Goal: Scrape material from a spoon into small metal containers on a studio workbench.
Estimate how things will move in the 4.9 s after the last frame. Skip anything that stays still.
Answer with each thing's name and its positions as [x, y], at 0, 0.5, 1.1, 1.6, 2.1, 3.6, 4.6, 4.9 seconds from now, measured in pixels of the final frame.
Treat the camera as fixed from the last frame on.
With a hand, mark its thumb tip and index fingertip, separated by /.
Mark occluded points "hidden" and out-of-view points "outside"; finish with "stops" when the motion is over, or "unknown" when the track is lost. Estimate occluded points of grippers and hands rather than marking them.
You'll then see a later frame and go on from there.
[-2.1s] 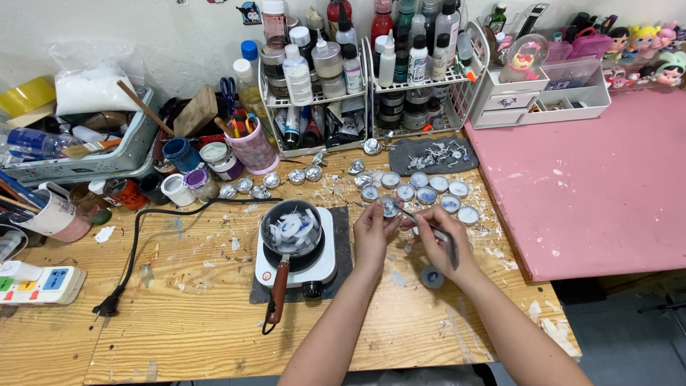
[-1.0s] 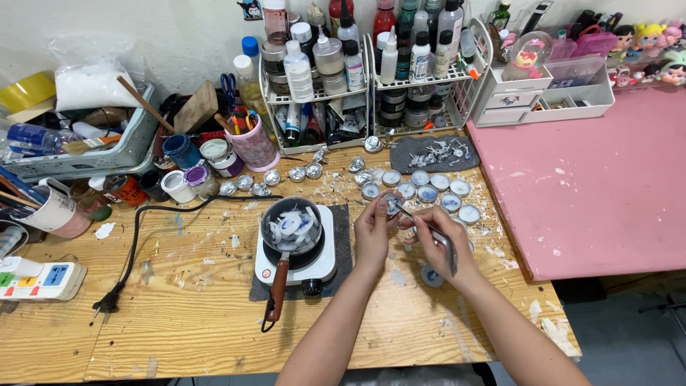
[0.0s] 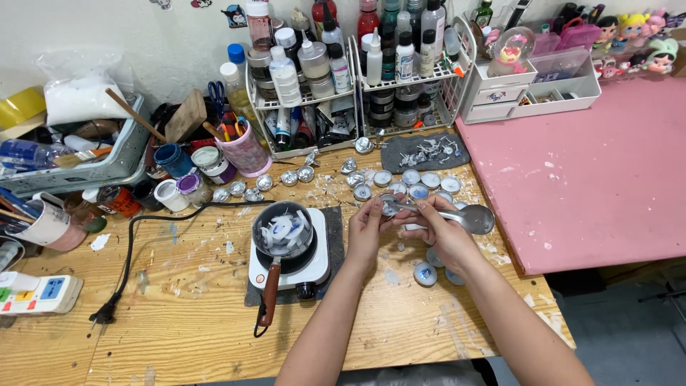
metal spoon: [450, 216] [444, 231] [446, 225] [447, 213] [437, 224] [437, 231] [428, 237] [417, 240]
right hand: [423, 201]/[420, 210] [427, 217]/[426, 218] [427, 215]/[424, 221] [434, 201]/[424, 208] [424, 212]/[422, 220] [420, 221]/[416, 223] [407, 220]/[412, 215] [414, 216]/[416, 217]

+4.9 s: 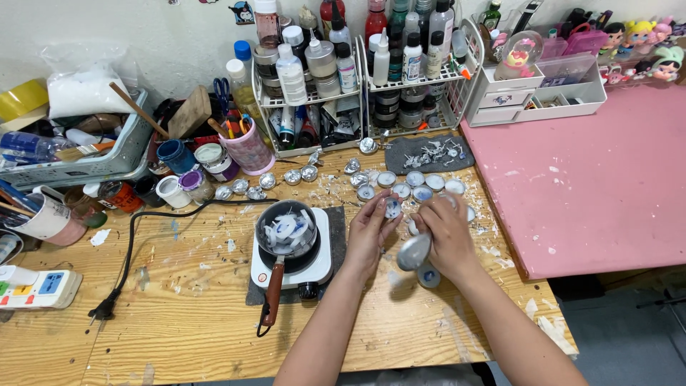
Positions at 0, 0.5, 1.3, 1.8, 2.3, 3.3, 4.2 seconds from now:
metal spoon: [419, 241] [409, 237] [424, 238] [463, 186] [454, 152] [429, 237] [430, 235]
left hand: [381, 201]/[390, 191] [394, 206]/[400, 196] [382, 201]/[389, 188] [378, 201]/[387, 194] [373, 199]/[385, 195] stops
right hand: [416, 217]/[418, 218] [406, 226]/[407, 212] [409, 233]/[419, 212] [443, 186]/[447, 186] [434, 152]/[448, 152] [412, 228]/[407, 221] [413, 227]/[409, 218]

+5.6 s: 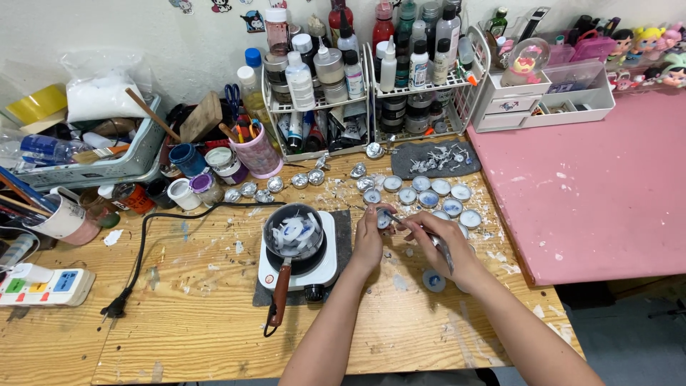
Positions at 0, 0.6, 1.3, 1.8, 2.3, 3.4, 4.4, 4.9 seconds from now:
metal spoon: [431, 237] [442, 224] [439, 223] [438, 229] [435, 240] [427, 237] [438, 218] [440, 224]
right hand: [412, 227]/[403, 223] [423, 211]/[413, 219] [423, 210]/[414, 219] [418, 218]/[413, 227] [413, 231]/[407, 225] [413, 231]/[405, 224] [429, 208]/[414, 214] [426, 217]/[413, 216]

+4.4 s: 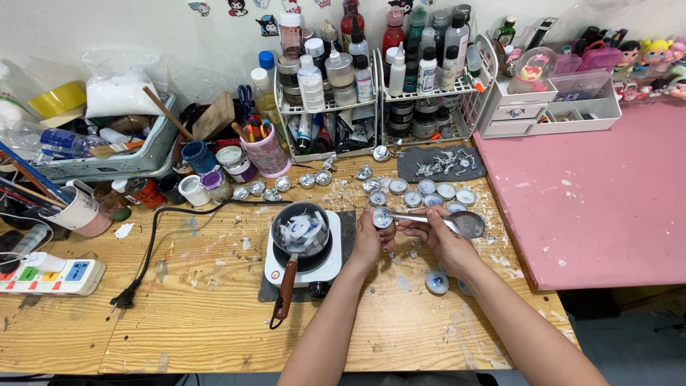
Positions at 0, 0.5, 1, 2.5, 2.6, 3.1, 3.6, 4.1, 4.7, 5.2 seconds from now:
metal spoon: [442, 221] [443, 226] [448, 223] [426, 249] [425, 252] [431, 245] [431, 240] [432, 240] [428, 241] [434, 230]
left hand: [367, 204]/[386, 221] [371, 203]/[394, 226] [375, 202]/[395, 227] [365, 207]/[393, 221] [365, 207]/[391, 220] [366, 210]/[390, 222] [366, 205]/[387, 207] [364, 207]/[381, 204] [362, 206]/[386, 210] [366, 208]/[389, 219]
right hand: [433, 210]/[418, 216] [430, 219]/[416, 217] [436, 217]/[419, 217] [411, 240]/[403, 233] [410, 241]/[400, 232] [416, 237]/[404, 229] [418, 232]/[405, 223] [418, 232]/[407, 223] [414, 235]/[401, 225] [422, 221]/[408, 222]

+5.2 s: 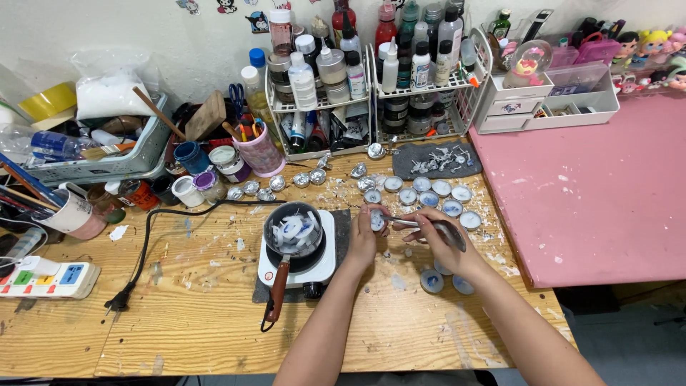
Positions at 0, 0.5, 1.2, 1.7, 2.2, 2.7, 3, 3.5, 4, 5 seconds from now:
metal spoon: [430, 226] [436, 217] [424, 243] [441, 223] [436, 226] [436, 234] [429, 256] [446, 233] [421, 231] [340, 234]
tealight tin with blue-white wax: [377, 220] [378, 221] [377, 220] [375, 223] [374, 219] [380, 220] [387, 223] [382, 218] [338, 233] [298, 205]
left hand: [363, 206]/[386, 216] [367, 206]/[391, 214] [364, 206]/[387, 214] [362, 206]/[387, 216] [367, 205]/[389, 218] [366, 206]/[394, 218] [381, 210]/[398, 218] [369, 206]/[397, 215] [332, 228]/[334, 199] [297, 201]/[300, 176]
right hand: [417, 218]/[404, 219] [424, 206]/[400, 214] [406, 234]/[394, 229] [424, 213]/[406, 220] [421, 215]/[404, 221] [422, 224]/[410, 230] [412, 247]/[403, 235] [429, 224]/[416, 222] [399, 226]/[393, 226] [334, 237]/[309, 222]

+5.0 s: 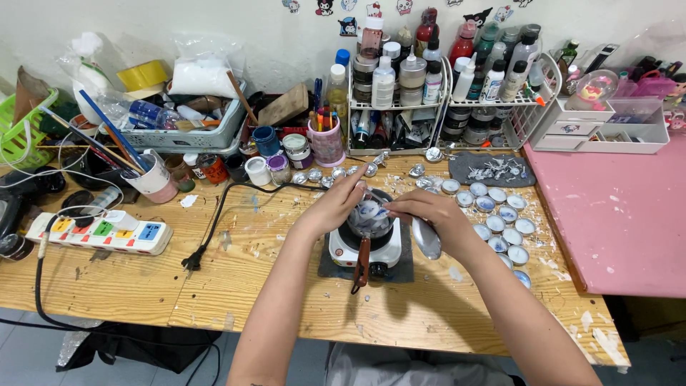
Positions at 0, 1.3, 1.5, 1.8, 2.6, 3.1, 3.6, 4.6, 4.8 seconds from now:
metal spoon: [413, 220] [428, 213] [486, 231] [559, 275] [503, 235] [505, 228] [506, 230] [485, 253] [489, 245]
tealight tin with blue-white wax: [361, 193] [371, 193] [399, 202] [463, 236] [452, 220] [451, 220] [449, 219] [436, 223] [433, 225]
left hand: [363, 188]/[366, 166] [366, 178]/[384, 174] [401, 204]/[403, 185] [465, 242]/[460, 218] [446, 215]/[451, 209] [445, 216]/[450, 209] [440, 214]/[448, 212] [422, 211]/[444, 220] [421, 213]/[441, 221]
right hand: [405, 223]/[386, 205] [415, 209]/[402, 201] [473, 218]/[455, 210] [547, 260]/[531, 251] [498, 228]/[490, 223] [495, 219]/[483, 221] [503, 218]/[482, 222] [477, 250]/[471, 232] [479, 239]/[469, 232]

